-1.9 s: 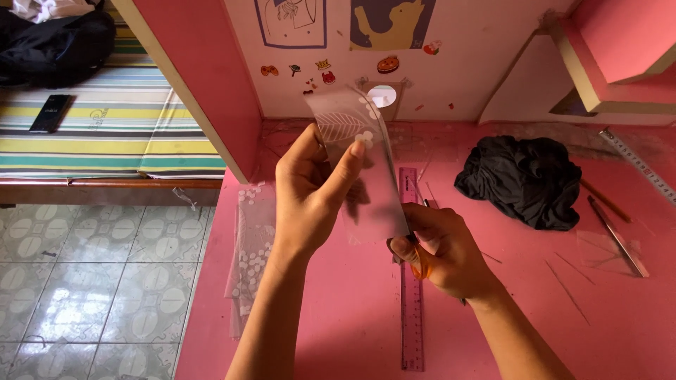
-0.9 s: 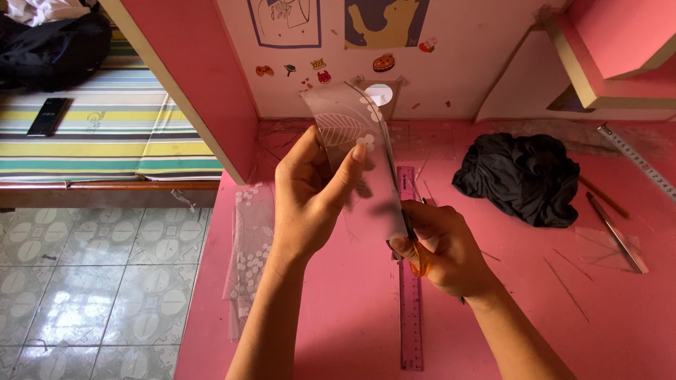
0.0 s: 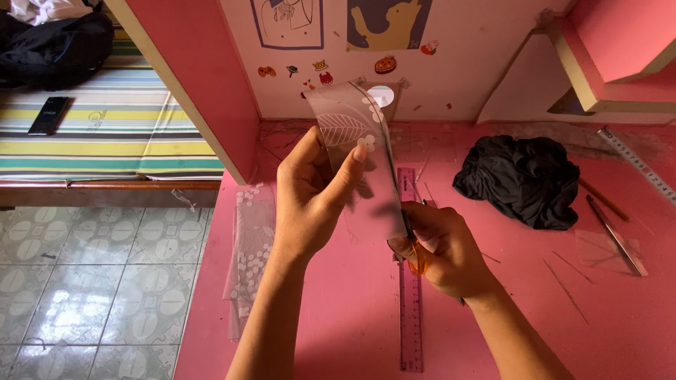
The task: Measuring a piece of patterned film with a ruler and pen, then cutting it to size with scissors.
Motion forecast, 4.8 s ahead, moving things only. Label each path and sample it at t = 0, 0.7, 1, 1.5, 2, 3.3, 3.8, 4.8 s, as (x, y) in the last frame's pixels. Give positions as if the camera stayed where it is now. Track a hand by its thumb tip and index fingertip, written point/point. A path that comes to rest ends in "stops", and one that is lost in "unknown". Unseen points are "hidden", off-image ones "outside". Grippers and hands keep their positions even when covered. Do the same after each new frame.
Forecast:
translucent film strip with leaf pattern: (362, 158) (362, 157) (362, 156) (344, 165) (354, 164) stops
left hand: (373, 150)/(363, 158) (376, 149)/(365, 159) (377, 148)/(366, 159) (329, 133)/(333, 151) (356, 154)/(353, 158) (359, 153)/(357, 156) (358, 153)/(358, 152) (356, 151)/(356, 150)
right hand: (386, 241)/(395, 252) (385, 238)/(390, 249) (384, 237)/(390, 252) (383, 248)/(385, 257) (382, 252)/(378, 242) (387, 247)/(381, 240) (389, 249)/(385, 245) (385, 247)/(382, 246)

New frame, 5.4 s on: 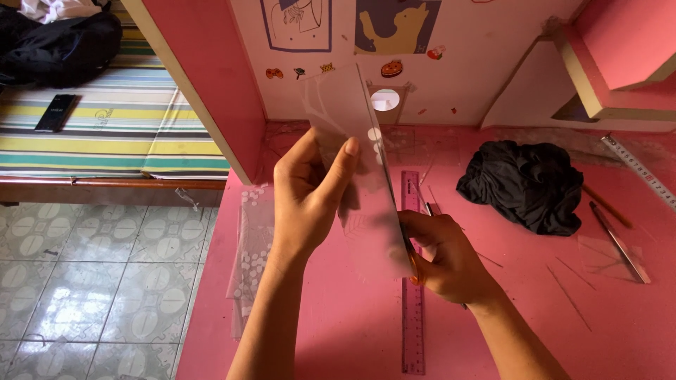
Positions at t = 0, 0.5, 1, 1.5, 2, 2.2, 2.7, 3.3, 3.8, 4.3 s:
translucent film strip with leaf pattern: (357, 174) (374, 186) (381, 187) (379, 186) (378, 185) (377, 185) (377, 184) (376, 184) (367, 195) (381, 210)
left hand: (351, 147)/(353, 159) (372, 155)/(366, 177) (382, 159)/(378, 179) (380, 157)/(378, 174) (378, 156)/(376, 173) (378, 157)/(375, 175) (377, 156)/(376, 173) (376, 156)/(375, 173) (362, 146)/(359, 168) (380, 160)/(372, 180)
right hand: (388, 252)/(384, 243) (389, 246)/(389, 244) (392, 247)/(390, 242) (393, 243)/(392, 244) (395, 243)/(396, 246) (391, 242)/(390, 243) (392, 241)/(393, 245) (391, 242)/(395, 251) (383, 247)/(393, 257) (392, 246)/(392, 247)

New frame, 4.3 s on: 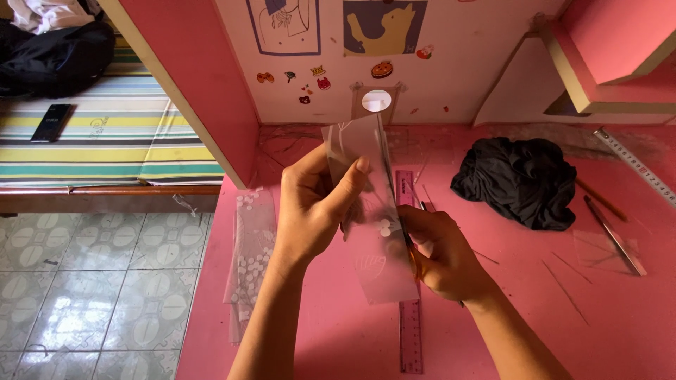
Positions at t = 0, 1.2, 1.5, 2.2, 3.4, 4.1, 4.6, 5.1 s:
translucent film strip with leaf pattern: (372, 211) (375, 209) (375, 208) (374, 208) (371, 218) (379, 225) stops
left hand: (369, 162)/(362, 182) (373, 161)/(365, 184) (375, 162)/(367, 185) (377, 161)/(366, 185) (363, 158)/(360, 181) (387, 171)/(377, 196) (382, 169)/(377, 190) (378, 167)/(374, 187)

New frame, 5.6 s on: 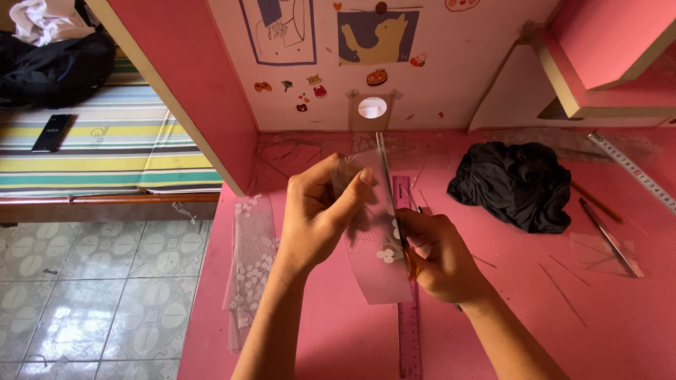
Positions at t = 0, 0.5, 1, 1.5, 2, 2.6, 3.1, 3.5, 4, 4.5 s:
translucent film strip with leaf pattern: (372, 229) (363, 197) (341, 159) (364, 166) (377, 166) (346, 159) (353, 142) hidden hidden hidden
orange-handled scissors: (399, 225) (407, 196) (445, 176) (444, 180) (437, 185) (428, 192) (435, 203) stops
translucent film strip with small white flowers: (255, 263) (255, 263) (255, 263) (255, 263) (255, 263) (255, 263) (255, 263) (255, 263) (337, 309) (386, 310)
left hand: (371, 173)/(368, 194) (349, 158)/(352, 179) (315, 152)/(320, 137) (328, 154)/(321, 145) (325, 148)/(320, 143) (333, 157)/(334, 165) (269, 198)/(255, 187) (269, 266)/(270, 246) (236, 322)/(319, 302) (292, 314)/(291, 307)
right hand: (388, 245)/(388, 252) (392, 210)/(394, 229) (419, 198)/(444, 165) (445, 194)/(452, 185) (455, 196)/(455, 207) (446, 179)/(422, 159) (388, 135)/(384, 124) (379, 213)/(375, 189) (380, 293)/(389, 281) (470, 310)/(488, 263)

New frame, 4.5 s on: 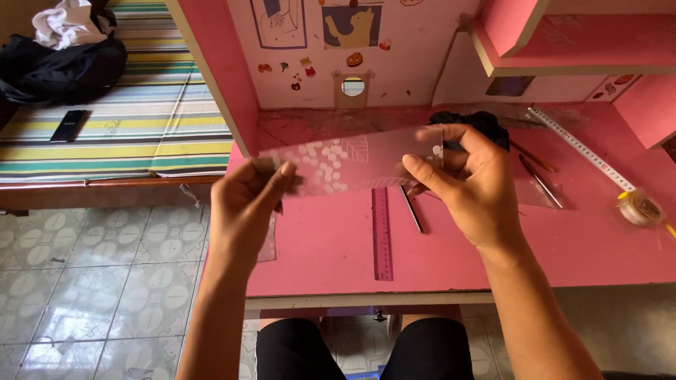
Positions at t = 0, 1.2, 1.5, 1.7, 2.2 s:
translucent film strip with small white flowers: (354, 163) (250, 235) (244, 241) (212, 243) (128, 309)
left hand: (296, 165)/(295, 171) (197, 250)/(201, 250) (184, 257)/(191, 255) (143, 266)/(143, 264) (30, 374)/(32, 377)
right hand: (404, 161)/(416, 136) (304, 221)/(306, 194) (294, 225)/(291, 223) (272, 221)/(268, 218) (184, 269)/(192, 270)

